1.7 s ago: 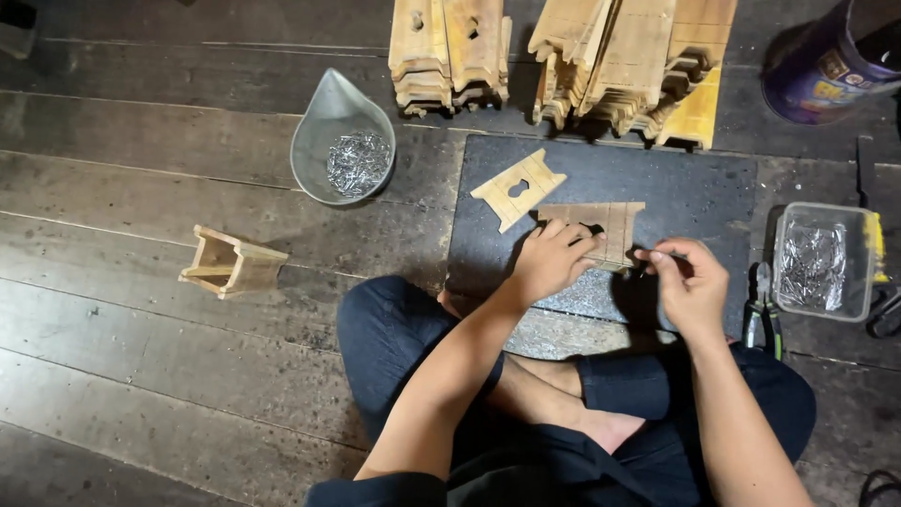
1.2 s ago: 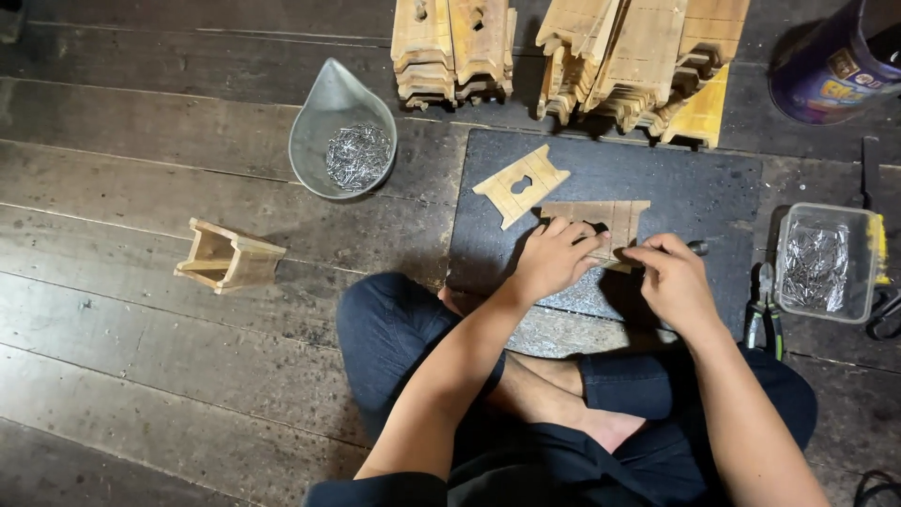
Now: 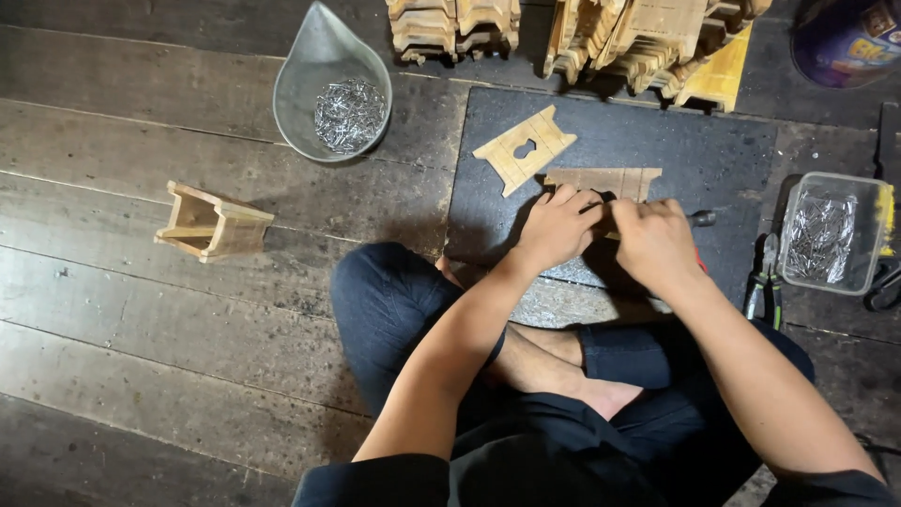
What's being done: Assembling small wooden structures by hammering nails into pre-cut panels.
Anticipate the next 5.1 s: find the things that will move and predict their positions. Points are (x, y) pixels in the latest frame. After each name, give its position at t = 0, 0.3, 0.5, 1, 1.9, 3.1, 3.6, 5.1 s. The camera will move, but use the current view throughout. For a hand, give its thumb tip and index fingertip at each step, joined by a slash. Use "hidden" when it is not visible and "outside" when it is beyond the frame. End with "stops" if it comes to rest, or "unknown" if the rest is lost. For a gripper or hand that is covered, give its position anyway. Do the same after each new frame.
red and black claw hammer: (693, 253) (693, 253) (693, 253) (693, 253) (695, 247) (707, 243) (688, 248) (670, 270)
left hand: (591, 227)/(598, 218) (588, 231)/(597, 221) (601, 234)/(603, 220) (606, 236)/(609, 215) (611, 232)/(609, 217) (609, 235)/(609, 216) (611, 233)/(607, 218) (601, 235)/(599, 218)
right hand: (631, 229)/(625, 223) (626, 235)/(619, 225) (636, 239)/(644, 205) (639, 246)/(642, 241) (692, 265)/(708, 246) (678, 276)/(701, 241) (659, 283)/(676, 254) (650, 294)/(667, 270)

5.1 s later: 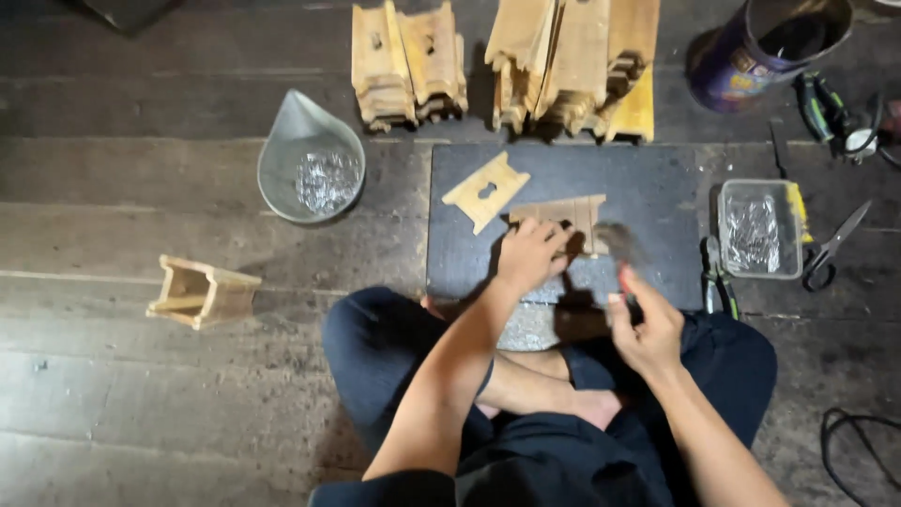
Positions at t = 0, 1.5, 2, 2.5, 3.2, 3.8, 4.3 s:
red and black claw hammer: (622, 268) (650, 256) (637, 265) stops
left hand: (565, 253)/(561, 238) (633, 479)/(651, 471) outside (658, 489)/(657, 461) (524, 256)/(512, 247) (532, 258)/(520, 243) (531, 257)/(522, 244)
right hand: (613, 295)/(623, 272) (647, 275)/(655, 244) (701, 241)/(707, 230) (700, 243)/(715, 243) (753, 241)/(753, 241) (572, 237)/(571, 236) (546, 247)/(544, 247)

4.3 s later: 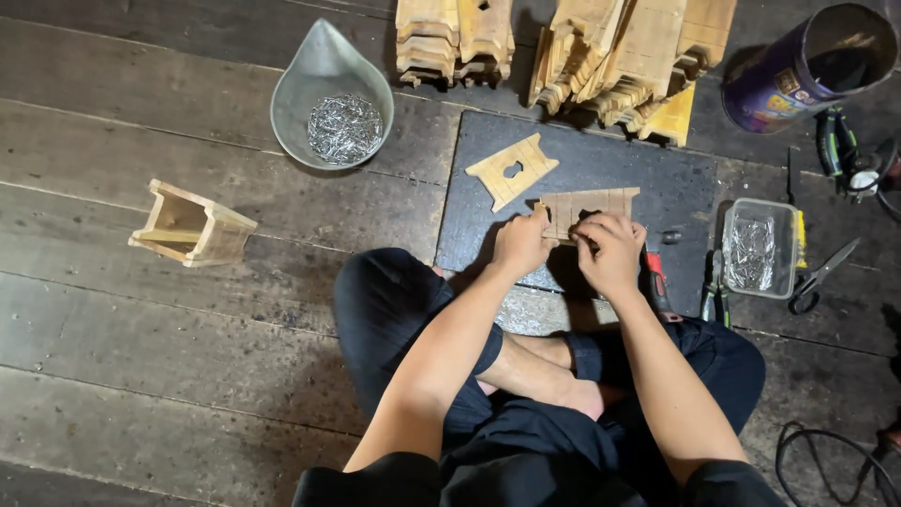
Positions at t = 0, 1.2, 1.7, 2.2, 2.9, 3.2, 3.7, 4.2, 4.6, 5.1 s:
red and black claw hammer: (655, 266) (656, 264) (721, 249) (616, 265) (636, 264) (620, 265) (594, 253) (612, 272) (657, 272) (654, 266)
left hand: (554, 243)/(547, 229) (560, 242)/(549, 228) (562, 242)/(545, 232) (554, 242)/(548, 233) (551, 241)/(547, 236) (552, 240)/(548, 234) (550, 240)/(546, 228) (555, 235)/(548, 231) (568, 241)/(557, 183) (556, 246)/(563, 187)
right hand: (577, 235)/(575, 235) (642, 266)/(666, 249) (694, 273)/(710, 251) (619, 285)/(616, 268) (638, 280)/(635, 258) (621, 279)/(617, 261) (607, 276)/(601, 257) (620, 280)/(612, 269) (657, 286)/(654, 275) (735, 256)/(736, 244)

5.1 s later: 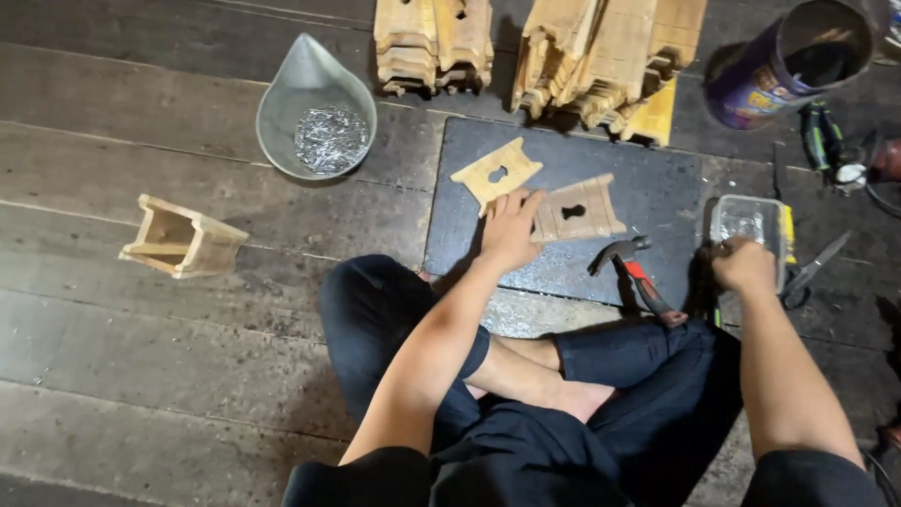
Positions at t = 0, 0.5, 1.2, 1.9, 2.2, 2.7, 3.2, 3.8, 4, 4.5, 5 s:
left hand: (540, 251)/(544, 192) (560, 261)/(549, 202) (556, 264)/(551, 206) (556, 263)/(551, 207) (558, 263)/(551, 207) (558, 264)/(551, 207) (557, 263)/(551, 206) (555, 264)/(551, 210) (554, 265)/(550, 210) (555, 264)/(549, 211) (577, 259)/(581, 235)
right hand: (722, 255)/(723, 243) (730, 270)/(738, 268) (742, 261)/(737, 256) (771, 251)/(770, 258) (767, 255)/(774, 263) (727, 269)/(729, 269) (745, 236)/(743, 234) (592, 250)/(589, 250) (592, 249)/(589, 249) (582, 250)/(582, 248) (630, 300)/(647, 274)

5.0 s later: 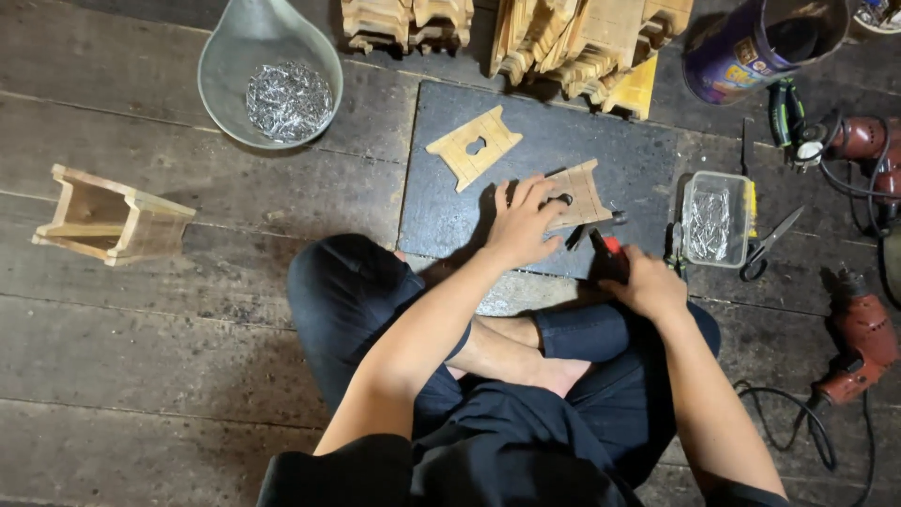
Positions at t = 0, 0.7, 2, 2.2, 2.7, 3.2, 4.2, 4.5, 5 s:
red and black claw hammer: (611, 246) (626, 269) (598, 250) (637, 258) (615, 255) (616, 265) (634, 244) stops
three-sided wooden assembly: (563, 200) (566, 200) (566, 195) (567, 197) (565, 201) (570, 204) (558, 210) (605, 260) (553, 212)
left hand: (559, 239)/(563, 214) (556, 229)/(564, 224) (554, 229)/(564, 210) (552, 230)/(562, 206) (556, 226)/(564, 208) (556, 227)/(566, 212) (556, 236)/(516, 178) (586, 294)/(564, 220) (490, 184)/(476, 122)
right hand: (609, 279)/(624, 252) (612, 300)/(636, 264) (600, 282)/(606, 256) (621, 284)/(635, 256) (613, 282)/(618, 254) (617, 285)/(621, 260) (574, 441)/(589, 402) (572, 309)/(602, 270) (549, 251)/(561, 232)

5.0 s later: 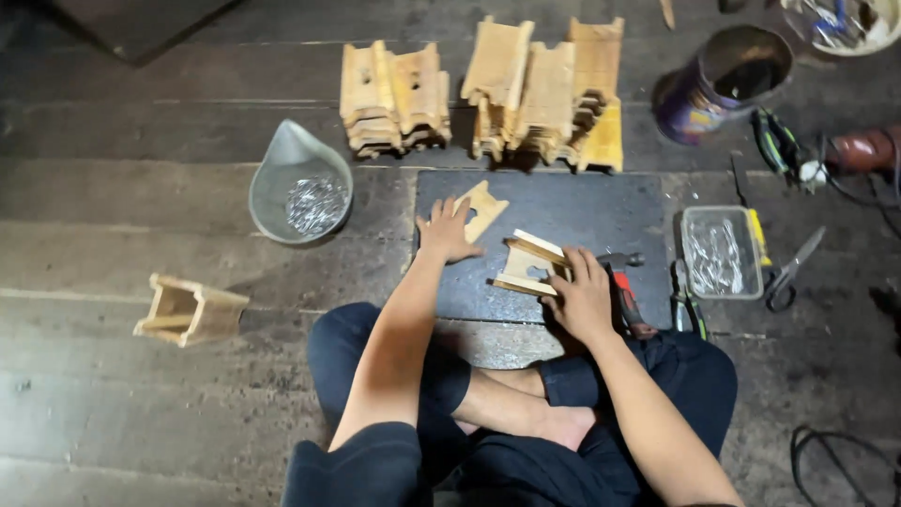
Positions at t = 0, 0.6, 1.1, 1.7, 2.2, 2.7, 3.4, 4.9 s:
three-sided wooden assembly: (535, 266) (549, 283) (559, 282) (570, 283) (557, 294) (551, 287) (541, 281) (544, 281)
light wooden panel with keyhole cutout: (470, 215) (561, 244) (544, 275) (584, 249) (557, 278) (548, 270) (541, 268) (541, 267)
left hand: (484, 249)/(466, 199) (547, 281)/(567, 229) (539, 301)/(553, 276) (564, 271)/(563, 276) (548, 309)/(580, 267) (541, 305)/(560, 257) (533, 302)/(550, 252) (533, 301)/(549, 256)
right hand: (545, 302)/(552, 284) (622, 309)/(626, 276) (657, 278)/(672, 264) (702, 284)/(708, 275) (702, 275)/(705, 271) (727, 268)/(727, 259) (591, 274)/(592, 267) (576, 276)/(576, 275)

